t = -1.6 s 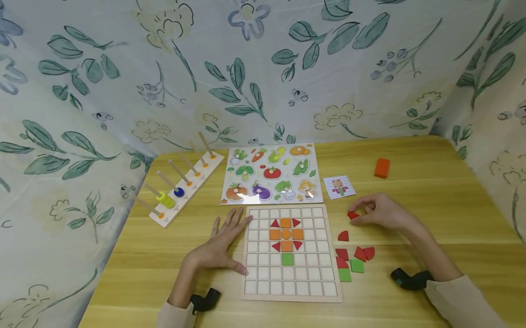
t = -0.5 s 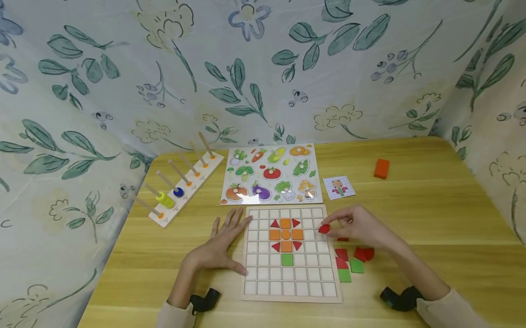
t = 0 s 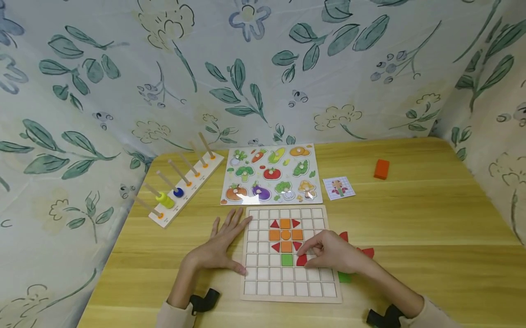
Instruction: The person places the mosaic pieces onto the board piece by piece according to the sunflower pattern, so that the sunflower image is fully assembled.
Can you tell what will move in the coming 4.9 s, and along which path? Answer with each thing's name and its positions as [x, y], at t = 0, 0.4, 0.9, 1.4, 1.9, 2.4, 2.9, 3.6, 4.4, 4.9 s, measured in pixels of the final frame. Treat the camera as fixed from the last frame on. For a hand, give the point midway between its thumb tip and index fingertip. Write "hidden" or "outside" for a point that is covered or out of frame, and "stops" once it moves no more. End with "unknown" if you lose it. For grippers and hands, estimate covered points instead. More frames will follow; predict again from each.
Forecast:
red quarter-circle tile: [344, 235] [344, 235] [344, 235] [344, 235] [344, 235] [343, 237] [345, 236] [344, 229] [312, 260] [311, 260]
right hand: [305, 263] [303, 264] [303, 264] [307, 259] [342, 236] [348, 240] [347, 238] [345, 232] [314, 262] [316, 261]

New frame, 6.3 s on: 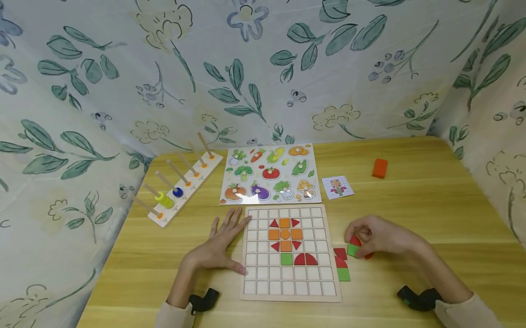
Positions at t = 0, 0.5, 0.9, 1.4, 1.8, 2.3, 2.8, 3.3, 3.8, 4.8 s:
red quarter-circle tile: [355, 241] [357, 225] stops
green square tile: [353, 251] [351, 232] [349, 230] [343, 227] [300, 255] [291, 271] stops
right hand: [355, 250] [355, 234] [353, 232] [345, 231] [303, 259] [294, 275] [293, 275] [291, 276] [289, 276] [345, 253]

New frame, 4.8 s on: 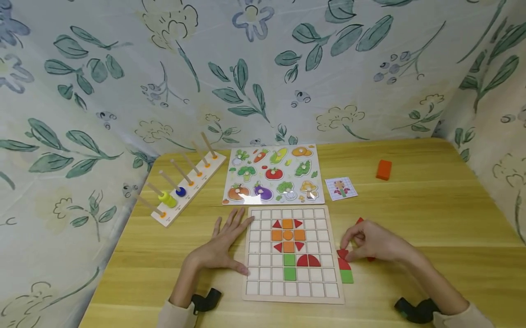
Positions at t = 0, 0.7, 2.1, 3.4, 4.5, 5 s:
red quarter-circle tile: [360, 220] [360, 220] [345, 236] [303, 275] stops
right hand: [348, 255] [356, 238] [346, 240] [305, 277] [303, 275] [308, 267]

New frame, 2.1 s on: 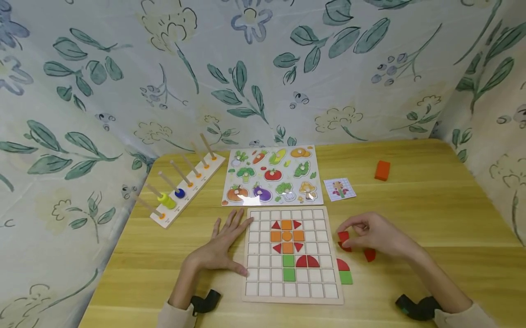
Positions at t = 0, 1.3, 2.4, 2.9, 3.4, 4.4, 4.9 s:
red quarter-circle tile: [344, 236] [302, 276] stops
red quarter-circle tile: [346, 247] [346, 247] [346, 247] [346, 247] [346, 247] [346, 236] [346, 234]
red quarter-circle tile: [343, 265] [343, 265] [343, 265] [343, 265] [343, 265] [340, 242] [338, 241]
green square tile: [346, 277] [346, 277] [346, 277] [346, 277] [346, 277] [347, 251] [347, 252]
right hand: [345, 240] [304, 278] [302, 275] [307, 267] [346, 271] [352, 254] [354, 255]

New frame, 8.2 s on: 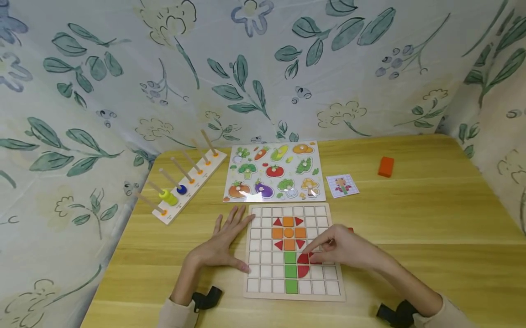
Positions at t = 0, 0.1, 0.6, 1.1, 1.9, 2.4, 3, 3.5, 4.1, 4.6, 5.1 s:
red quarter-circle tile: [350, 230] [350, 230] [350, 230] [348, 233] [348, 229] [347, 228] [345, 226] [295, 248] [279, 258] stops
right hand: [311, 259] [324, 245] [349, 232] [351, 232] [351, 231] [349, 231] [346, 229] [296, 251] [279, 261] stops

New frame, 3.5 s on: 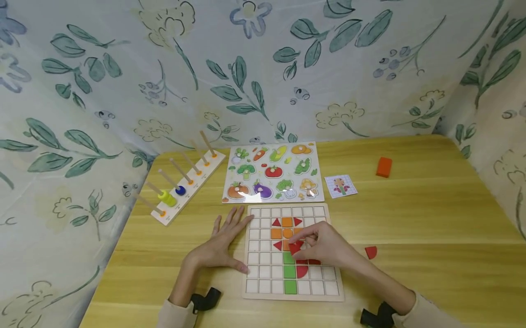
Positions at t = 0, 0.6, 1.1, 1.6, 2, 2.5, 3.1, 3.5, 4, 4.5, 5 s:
red quarter-circle tile: [294, 248] [278, 259] stops
right hand: [295, 252] [277, 262] [279, 258] [277, 260] [278, 261] [278, 261] [277, 261] [278, 260] [278, 257] [334, 237] [345, 239]

